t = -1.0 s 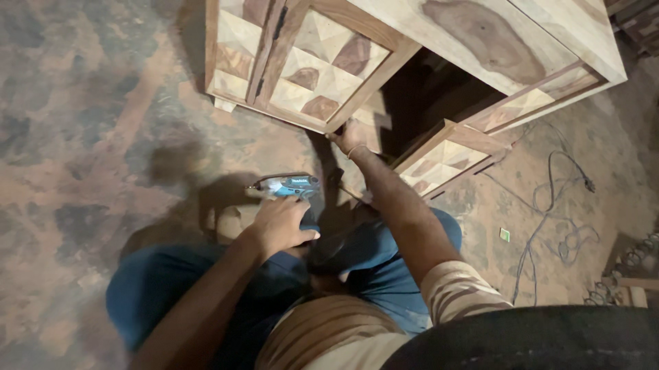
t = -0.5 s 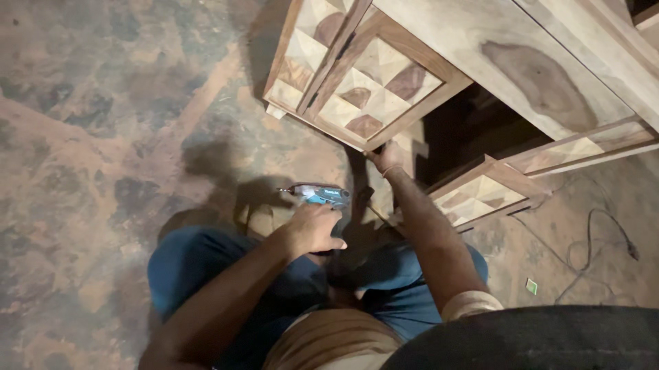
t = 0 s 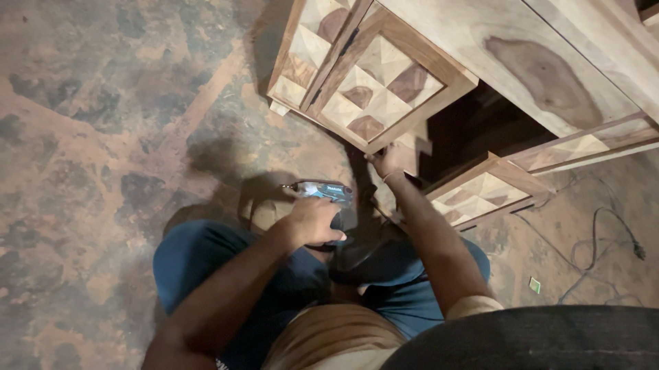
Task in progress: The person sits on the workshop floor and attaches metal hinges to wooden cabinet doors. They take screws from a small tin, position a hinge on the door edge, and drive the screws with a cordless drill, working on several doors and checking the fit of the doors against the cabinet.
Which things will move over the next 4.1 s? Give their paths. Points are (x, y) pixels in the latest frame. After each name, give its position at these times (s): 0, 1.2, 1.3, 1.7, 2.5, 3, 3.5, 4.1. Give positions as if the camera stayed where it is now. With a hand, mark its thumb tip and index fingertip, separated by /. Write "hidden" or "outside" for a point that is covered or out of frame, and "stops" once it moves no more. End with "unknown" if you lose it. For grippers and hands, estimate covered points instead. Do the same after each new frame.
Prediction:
blue Makita drill: (326, 196) (328, 204) (329, 202) (356, 158) (387, 97) (381, 97) stops
wooden cabinet door with faceted panel: (381, 86) (302, 52) (292, 48) (326, 60) (319, 48) stops
right hand: (358, 149)/(371, 135) (318, 204)/(314, 206) (317, 200)/(313, 204) (342, 165)/(342, 162) (376, 107)/(371, 100) (368, 105)/(364, 101) stops

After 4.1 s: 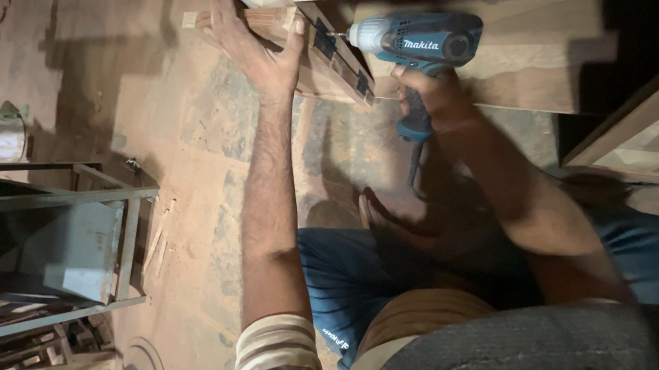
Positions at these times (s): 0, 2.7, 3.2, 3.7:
blue Makita drill: (417, 53) (424, 97) stops
wooden cabinet door with faceted panel: (318, 52) hidden hidden (328, 68)
right hand: (397, 75)/(398, 70) (409, 114)/(410, 112) (410, 113)/(410, 112) (427, 138)/(394, 114)

